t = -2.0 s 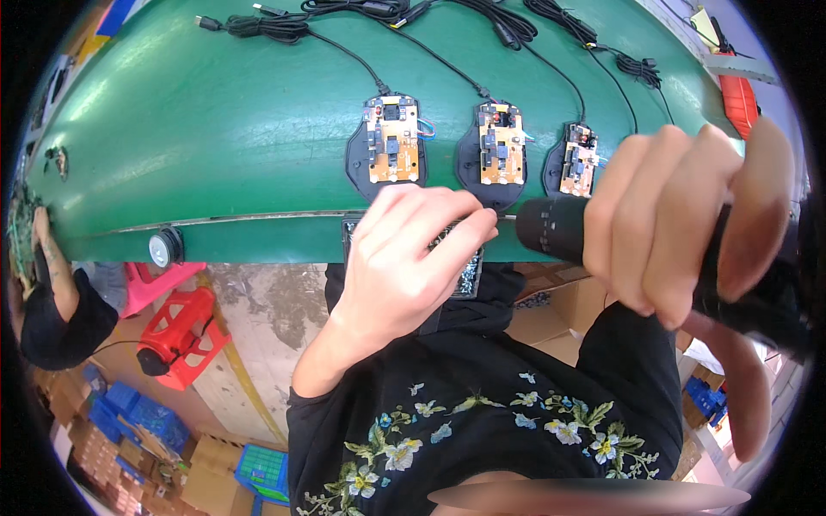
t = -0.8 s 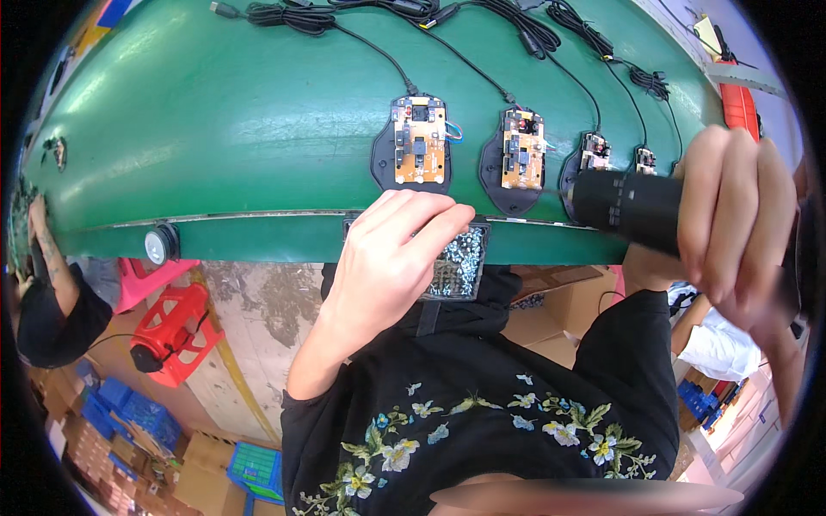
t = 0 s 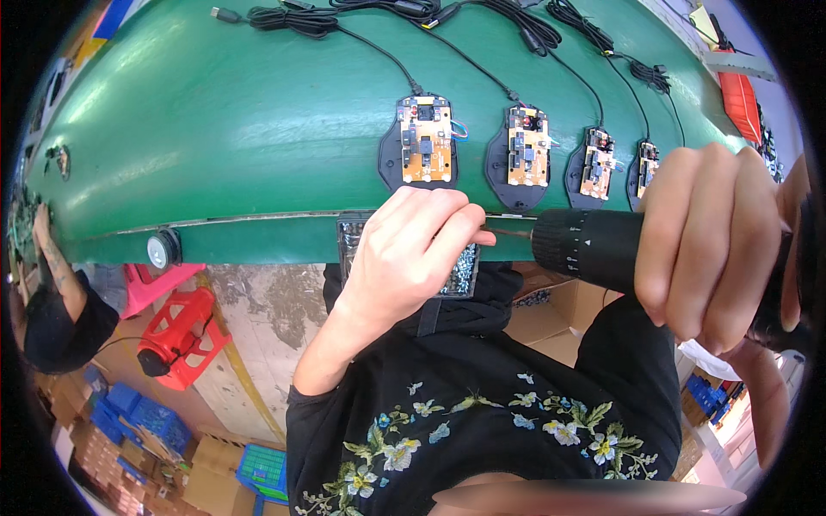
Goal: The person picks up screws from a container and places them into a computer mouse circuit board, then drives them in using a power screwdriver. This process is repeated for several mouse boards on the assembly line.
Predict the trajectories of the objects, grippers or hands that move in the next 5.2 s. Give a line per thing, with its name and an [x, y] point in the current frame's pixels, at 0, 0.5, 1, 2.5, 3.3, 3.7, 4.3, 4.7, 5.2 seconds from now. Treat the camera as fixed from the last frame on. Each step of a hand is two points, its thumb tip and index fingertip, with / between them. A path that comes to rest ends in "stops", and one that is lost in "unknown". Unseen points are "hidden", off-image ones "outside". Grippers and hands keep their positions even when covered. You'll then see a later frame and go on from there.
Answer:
black electric screwdriver: [658, 258] [654, 259] [656, 108] [656, 256] [654, 262] [656, 214] [659, 90] [660, 71] [681, 218]
wired mouse base with circuit board: [421, 146] [421, 146] [421, 146] [421, 146] [421, 146] [469, 140] [528, 146] stops
left hand: [477, 234]/[475, 217] [480, 236]/[478, 212] [461, 259]/[462, 241] [470, 225]/[467, 212] [470, 233]/[475, 216] [473, 240]/[477, 206] [451, 259]/[447, 242] [455, 260]/[454, 244] [457, 251]/[455, 238]
right hand: [766, 329]/[775, 342] [695, 413]/[770, 330] [770, 294]/[689, 32] [699, 420]/[780, 324] [686, 427]/[745, 345] [736, 316]/[753, 242] [779, 212]/[677, 21] [743, 116]/outside [758, 291]/[753, 295]

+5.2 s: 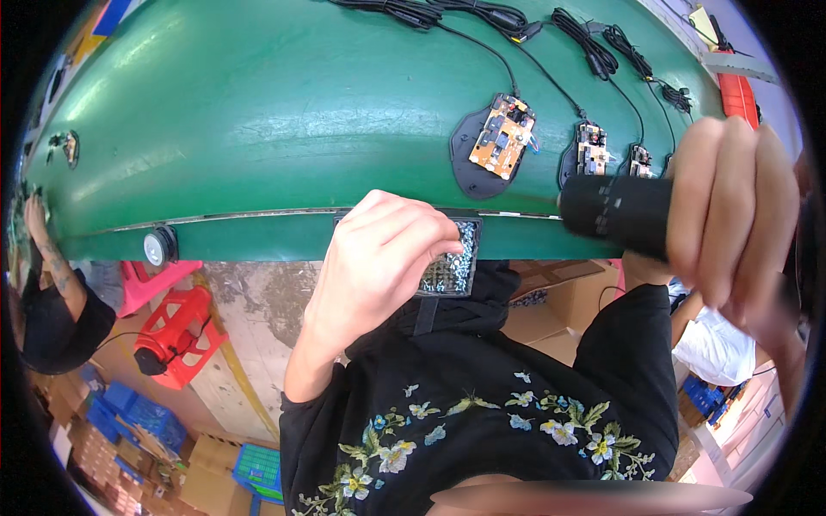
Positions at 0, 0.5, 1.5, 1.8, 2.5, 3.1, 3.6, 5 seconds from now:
black electric screwdriver: [678, 222] [646, 258] [631, 270] [652, 242] [678, 207] [691, 219] [715, 171] [672, 93]
wired mouse base with circuit board: [71, 150] [71, 150] [71, 150] [71, 150] [88, 141] [122, 115] [399, 105] [445, 135]
left hand: [452, 251]/[450, 238] [463, 237]/[473, 212] [471, 235]/[481, 212] [431, 155]/[418, 133] [96, 137]/[88, 141] [157, 119]/[156, 112] [411, 187]/[428, 177] [464, 179]/[463, 158]
right hand: [754, 297]/[748, 301] [757, 329]/[767, 328] [699, 372]/[690, 285] [670, 399]/[691, 223] [709, 363]/[724, 178] [719, 395]/[749, 193] [753, 363]/[775, 134] [760, 176]/[714, 19]

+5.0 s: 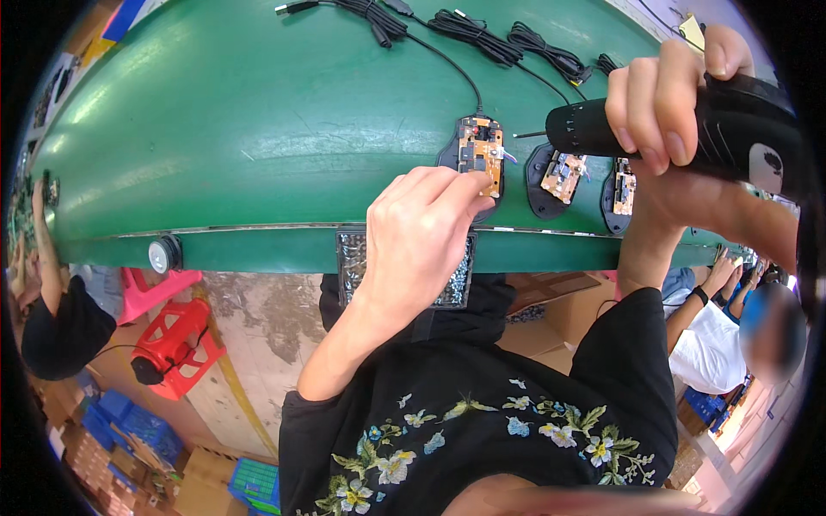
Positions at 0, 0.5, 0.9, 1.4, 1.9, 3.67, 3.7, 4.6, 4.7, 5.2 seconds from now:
black electric screwdriver: [681, 129] [670, 101] [655, 83] [656, 82] [667, 87] [699, 221] [700, 215] [650, 130] [660, 155] [664, 234]
wired mouse base with circuit board: [476, 160] [484, 161] [490, 160] [497, 162] [505, 162] [537, 165] [538, 164] [493, 164] [496, 167] [521, 165]
left hand: [481, 199]/[481, 179] [480, 205]/[476, 178] [487, 210]/[486, 186] [497, 212]/[499, 184] [504, 217]/[509, 188] [528, 206]/[539, 181] [527, 205]/[540, 180] [492, 213]/[498, 190] [489, 212]/[494, 187] [510, 215]/[526, 186]
right hand: [754, 198]/[723, 65] [766, 193]/[675, 34] [767, 186]/[643, 27] [759, 143]/[644, 25] [756, 165]/[640, 24] [763, 313]/[772, 248] [760, 332]/[769, 220] [730, 264]/[672, 98] [736, 257]/[704, 119] [738, 314]/[764, 218]

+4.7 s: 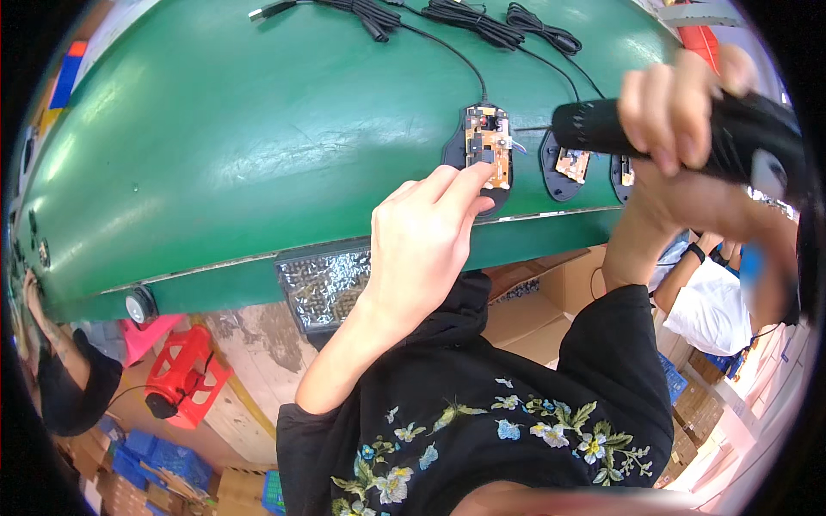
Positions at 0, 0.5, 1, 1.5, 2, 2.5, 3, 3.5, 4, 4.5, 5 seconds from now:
black electric screwdriver: [684, 134] [695, 230] [713, 241] [713, 142] [715, 140] [708, 133] [744, 208] [644, 308] [630, 307] [658, 271] [656, 291]
wired mouse base with circuit board: [484, 152] [516, 150] [541, 152] [571, 165] stops
left hand: [482, 202]/[485, 174] [506, 204]/[523, 173] [523, 211]/[542, 182] [408, 289]/[401, 260] [398, 287]/[390, 275] [400, 293]/[406, 280] [422, 273]/[419, 262] [446, 268]/[438, 254] [446, 264]/[436, 252] [448, 265]/[439, 251] [449, 265]/[441, 247]
right hand: [765, 251]/[737, 97] [768, 319]/[801, 223] unknown

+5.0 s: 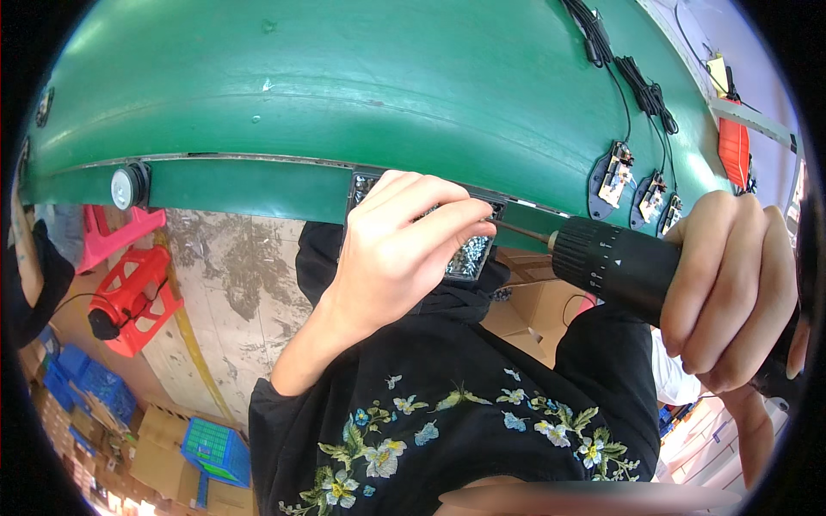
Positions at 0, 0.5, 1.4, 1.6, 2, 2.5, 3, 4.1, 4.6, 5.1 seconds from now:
black electric screwdriver: [671, 281] [665, 283] [680, 270] [694, 277] [736, 306] [732, 296] [739, 290] [708, 113] [696, 95] [697, 172]
wired mouse base with circuit board: hidden hidden hidden hidden hidden hidden outside [490, 99] [501, 101] [491, 108]
left hand: [478, 231]/[484, 208] [482, 236]/[485, 215] [193, 61]/[180, 57] [108, 45]/[98, 56] [75, 96]/[73, 107] [78, 85]/[76, 92] [290, 72]/[278, 68] [490, 205]/[482, 186] [500, 199]/[493, 181] [498, 182]/[490, 165]
right hand: [744, 378]/[773, 381] [742, 365]/[771, 368] [664, 426]/[764, 292] [672, 430]/[770, 293] [687, 442]/[768, 291] [691, 428]/[759, 264] [706, 445]/[790, 288] [787, 267]/[740, 61] [780, 248]/[709, 51] unknown

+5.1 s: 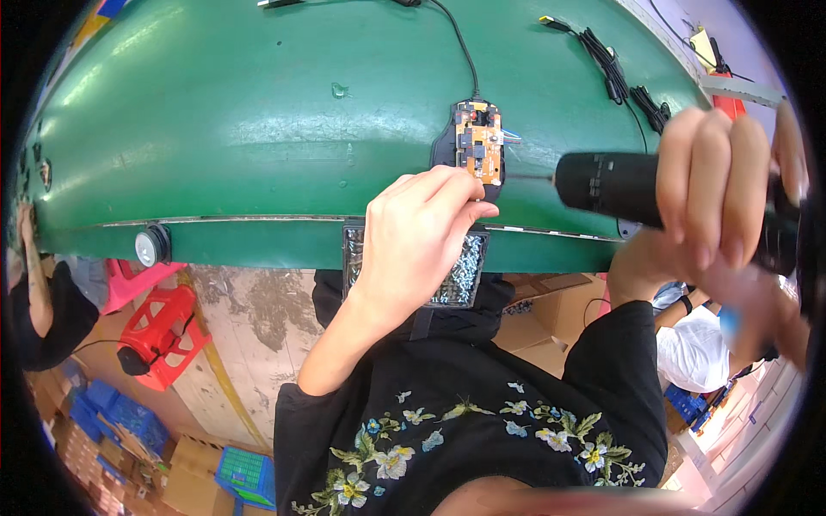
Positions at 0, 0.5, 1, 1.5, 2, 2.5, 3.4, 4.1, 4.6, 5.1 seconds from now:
black electric screwdriver: [678, 196] [680, 235] [693, 169] [681, 131] [681, 112] [673, 263] [686, 286] [718, 249] [583, 18] outside
wired mouse base with circuit board: [474, 147] [494, 150] [532, 155] stops
left hand: [495, 212]/[484, 197] [490, 217]/[490, 202] [484, 280]/[491, 251] [474, 281]/[474, 265] [479, 252]/[476, 244] [476, 233]/[479, 218] [470, 246]/[471, 238] [459, 241]/[455, 225] [393, 205]/[385, 193] [373, 203]/[356, 181]

